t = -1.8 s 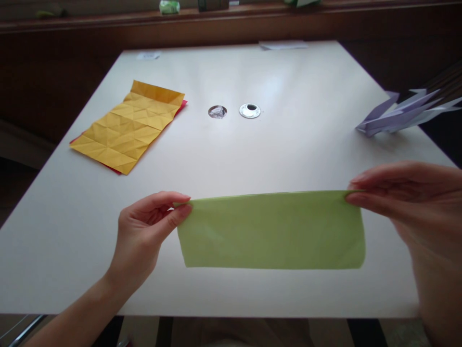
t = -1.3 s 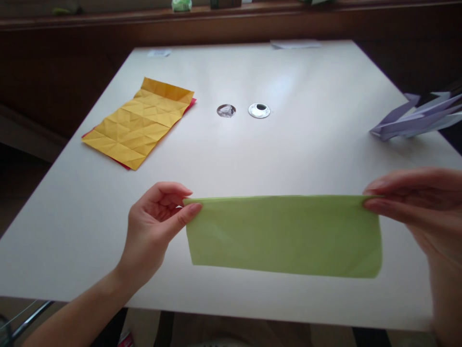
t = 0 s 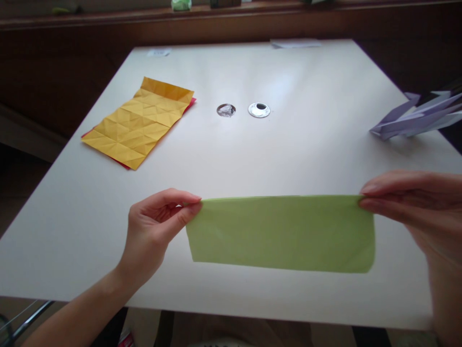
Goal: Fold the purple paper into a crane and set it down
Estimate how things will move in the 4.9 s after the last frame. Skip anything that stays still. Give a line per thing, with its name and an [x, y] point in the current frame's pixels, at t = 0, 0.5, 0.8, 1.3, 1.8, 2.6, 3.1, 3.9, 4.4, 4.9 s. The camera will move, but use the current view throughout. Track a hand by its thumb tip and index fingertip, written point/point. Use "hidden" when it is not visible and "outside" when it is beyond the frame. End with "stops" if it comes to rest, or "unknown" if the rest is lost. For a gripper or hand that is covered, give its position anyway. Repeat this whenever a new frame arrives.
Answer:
light green paper sheet: [282, 232] [274, 229] [277, 239] [277, 238] [278, 236] [271, 223] [251, 217] [253, 214] [253, 215] [252, 219]
left hand: [197, 205]/[195, 199] [199, 200]/[196, 196] [204, 200]/[202, 195] [203, 202]/[199, 196] [203, 203]/[199, 194] [198, 202]/[195, 194] [207, 192]/[212, 192] [218, 200]/[218, 196] [236, 213]/[254, 205] [238, 227]/[253, 206]
right hand: [355, 200]/[374, 187] [343, 197]/[354, 190] [336, 200]/[338, 200] [337, 201]/[335, 195] [342, 202]/[344, 196] [344, 197]/[349, 193] [291, 194]/[291, 196] [290, 192]/[285, 198] [276, 205]/[259, 199] [255, 207]/[257, 209]

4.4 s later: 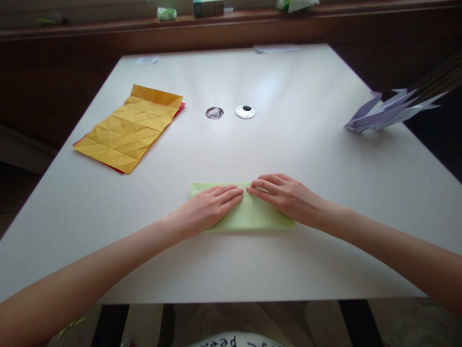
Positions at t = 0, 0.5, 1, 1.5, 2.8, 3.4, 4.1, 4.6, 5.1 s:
light green paper sheet: [243, 207] [243, 212] [240, 210] [236, 205] [242, 208] [241, 208] [242, 202] [244, 202] [246, 197]
left hand: [228, 207]/[244, 198] [230, 219]/[243, 199] [233, 223]/[244, 199] [232, 230]/[238, 230] [189, 240]/[205, 239] [178, 243]/[191, 242] [176, 236]/[194, 227] [212, 235]/[222, 214] [237, 227]/[247, 218]
right hand: [263, 197]/[248, 193] [245, 200]/[247, 202] [243, 228]/[235, 201] [244, 232]/[243, 205] [288, 226]/[294, 205] [292, 225]/[298, 205] [288, 211]/[301, 203] [280, 160]/[300, 178] [297, 143]/[308, 168]

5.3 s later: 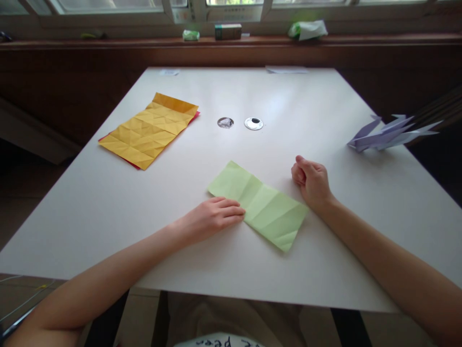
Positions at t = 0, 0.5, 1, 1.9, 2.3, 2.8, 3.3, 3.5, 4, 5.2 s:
light green paper sheet: [257, 204] [260, 210] [263, 216] [268, 228] [267, 226] [266, 228] [266, 228] [266, 228] [267, 229] [272, 254]
left hand: [235, 219]/[242, 220] [240, 224]/[250, 206] unknown
right hand: [297, 155]/[305, 179] [292, 159]/[301, 180] [263, 183]/[263, 180] [258, 199]/[257, 178] [261, 195]/[259, 184] [264, 206]/[249, 207] [268, 205]/[253, 211] [268, 205]/[254, 211] [265, 207]/[254, 212] [272, 233]/[260, 232]

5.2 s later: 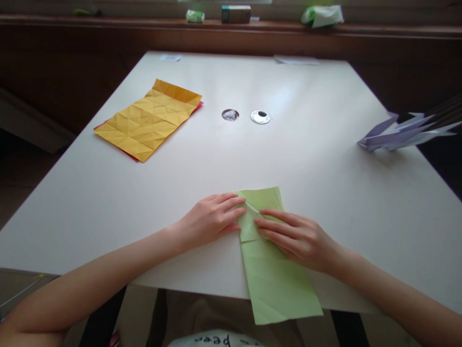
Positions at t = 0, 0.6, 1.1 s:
right hand: [274, 235]/[261, 233] [261, 247]/[248, 244] [260, 247]/[250, 246]

